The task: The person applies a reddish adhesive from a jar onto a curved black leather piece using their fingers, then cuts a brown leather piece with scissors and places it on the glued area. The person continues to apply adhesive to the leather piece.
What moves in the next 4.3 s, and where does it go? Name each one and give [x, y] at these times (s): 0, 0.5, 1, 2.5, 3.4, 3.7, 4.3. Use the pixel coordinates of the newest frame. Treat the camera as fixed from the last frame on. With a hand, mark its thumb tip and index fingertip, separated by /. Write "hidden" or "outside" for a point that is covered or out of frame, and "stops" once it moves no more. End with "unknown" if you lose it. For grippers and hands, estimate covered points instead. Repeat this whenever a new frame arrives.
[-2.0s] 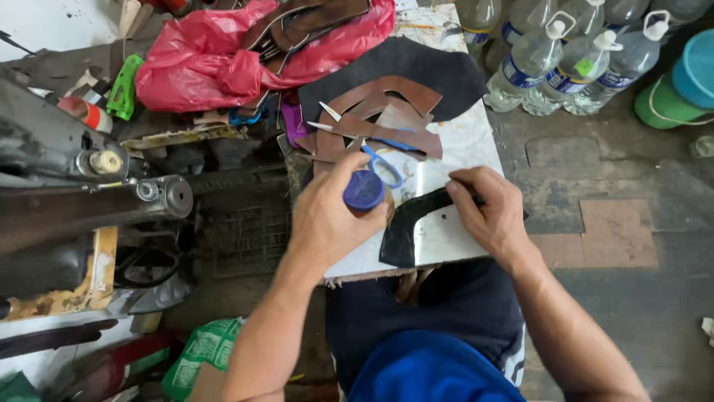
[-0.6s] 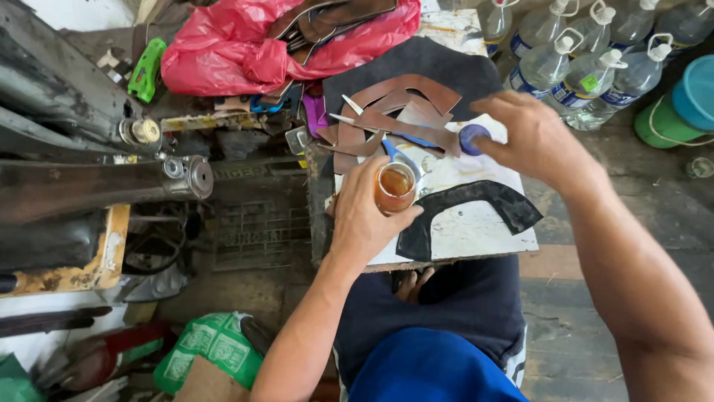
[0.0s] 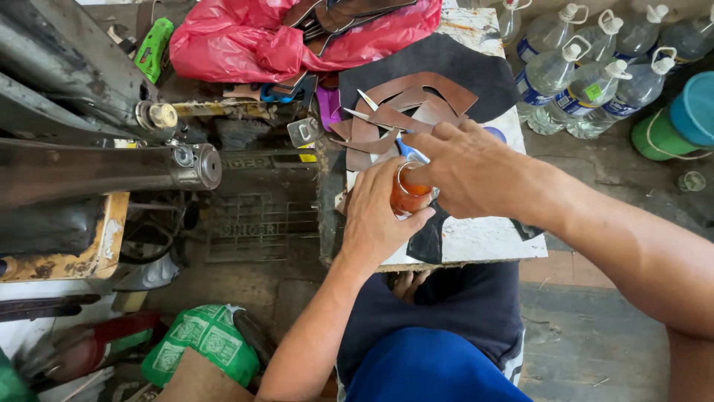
curved black leather piece: [433, 223] [433, 223] [433, 223] [492, 195] [489, 195] [431, 216] [426, 220]
left hand: [433, 213]/[406, 160] [433, 212]/[402, 158] [441, 208]/[393, 152] [478, 273]/[503, 225] [480, 270]/[506, 224] stops
right hand: [445, 192]/[417, 185] [453, 195]/[424, 170] [583, 198]/[572, 170] [522, 249]/[523, 214] [548, 228]/[542, 214] [457, 195]/[418, 179] [450, 188]/[414, 169]

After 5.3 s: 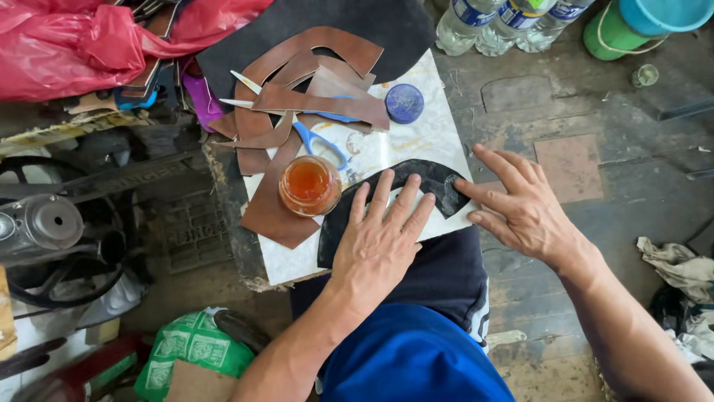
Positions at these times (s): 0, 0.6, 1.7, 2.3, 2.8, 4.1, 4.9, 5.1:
left hand: [419, 243]/[431, 196] [414, 245]/[430, 195] [413, 246]/[428, 196] [414, 245]/[430, 195] [414, 246]/[428, 197] [410, 245]/[415, 189] stops
right hand: [474, 218]/[459, 184] [466, 199]/[453, 179] [463, 234]/[454, 208] [460, 231]/[451, 200] [447, 241]/[445, 213] [436, 236]/[438, 198] [440, 241]/[437, 206] [458, 233]/[458, 195]

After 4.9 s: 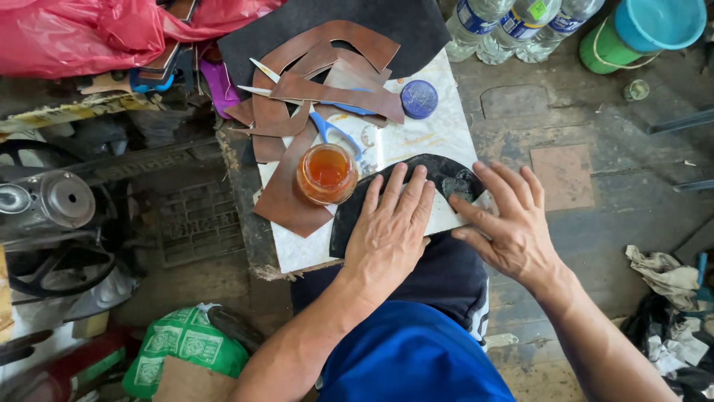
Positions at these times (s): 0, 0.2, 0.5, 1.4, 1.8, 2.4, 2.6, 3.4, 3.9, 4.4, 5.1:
curved black leather piece: [409, 166] [409, 167] [408, 167] [415, 167] [421, 156] hidden hidden [400, 185] [413, 161] [412, 161] [406, 167]
left hand: [420, 240]/[428, 184] [420, 240]/[429, 184] [419, 239]/[428, 184] [427, 240]/[437, 178] [441, 234]/[428, 172] [459, 243]/[433, 181] [445, 253]/[424, 207] [409, 260]/[404, 217] [411, 254]/[407, 213] stops
right hand: [451, 236]/[449, 202] [470, 228]/[470, 192] [463, 243]/[456, 208] [474, 229]/[478, 197] [508, 183]/[511, 154] [348, 184]/[312, 172] [373, 172]/[329, 159] [392, 199]/[371, 215] [438, 194]/[445, 153] [445, 187]/[459, 147] [405, 196]/[418, 156]

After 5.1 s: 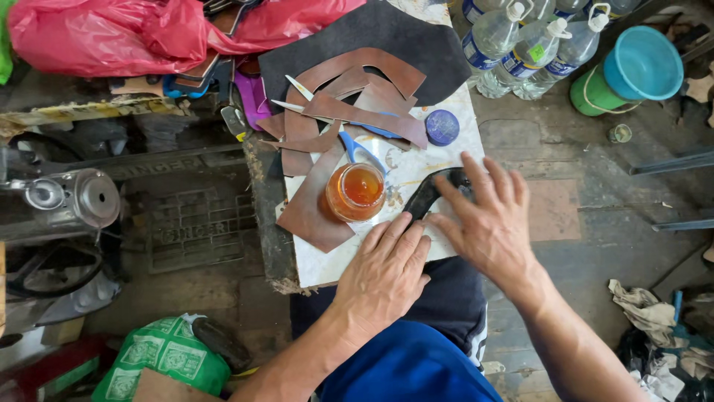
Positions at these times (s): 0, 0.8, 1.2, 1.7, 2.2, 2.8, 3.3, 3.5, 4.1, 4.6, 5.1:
right hand: [425, 219]/[438, 181] [429, 209]/[445, 176] [425, 209]/[437, 176] [449, 205]/[467, 171] [454, 220]/[461, 182] [450, 228]/[452, 192] [447, 219]/[454, 181] [451, 220]/[455, 183] [459, 200]/[465, 182] [399, 206]/[347, 189] [398, 221]/[373, 212]

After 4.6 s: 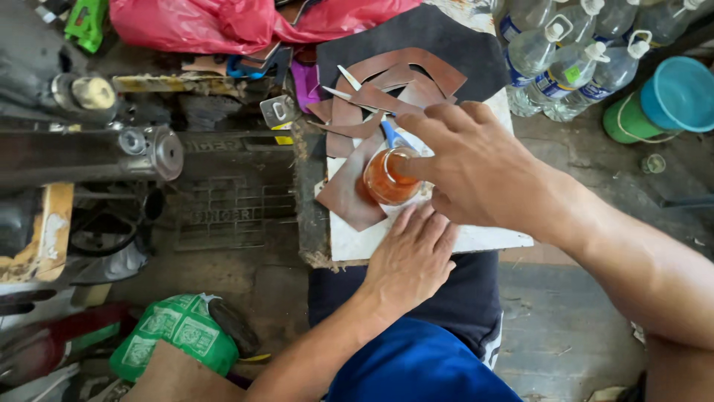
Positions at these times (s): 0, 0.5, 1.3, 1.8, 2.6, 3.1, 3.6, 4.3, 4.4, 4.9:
left hand: [448, 266]/[458, 215] [457, 261]/[453, 221] [459, 259]/[454, 219] [465, 253]/[452, 220] [462, 254]/[451, 219] [462, 253]/[452, 220] [457, 262]/[455, 216] stops
right hand: [438, 190]/[392, 169] [440, 199]/[418, 189] [483, 210]/[481, 181] [479, 202]/[481, 173] [474, 200]/[474, 169] [472, 217]/[467, 186] [443, 182]/[403, 167] [485, 183]/[465, 178] [521, 194]/[500, 164] [480, 208]/[487, 178]

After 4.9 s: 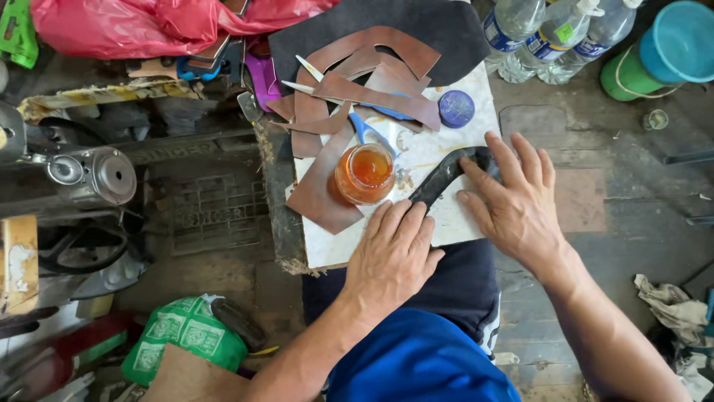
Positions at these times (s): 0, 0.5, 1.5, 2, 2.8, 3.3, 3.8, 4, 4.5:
curved black leather piece: [445, 172] [443, 172] [441, 174] [437, 181] [428, 204] [423, 218] [437, 185] stops
left hand: [440, 253]/[430, 218] [439, 250]/[430, 216] [444, 247]/[428, 215] [437, 254]/[421, 222] [443, 242]/[432, 207] [410, 264]/[417, 234] [399, 248]/[415, 234] [404, 251]/[419, 231] [407, 250]/[418, 231]
right hand: [461, 196]/[465, 162] [445, 207]/[448, 186] [450, 197]/[454, 159] [435, 212]/[440, 169] [417, 183]/[388, 167] [401, 187]/[376, 179] [492, 191]/[483, 156] [465, 200]/[461, 165] [451, 206]/[454, 174]

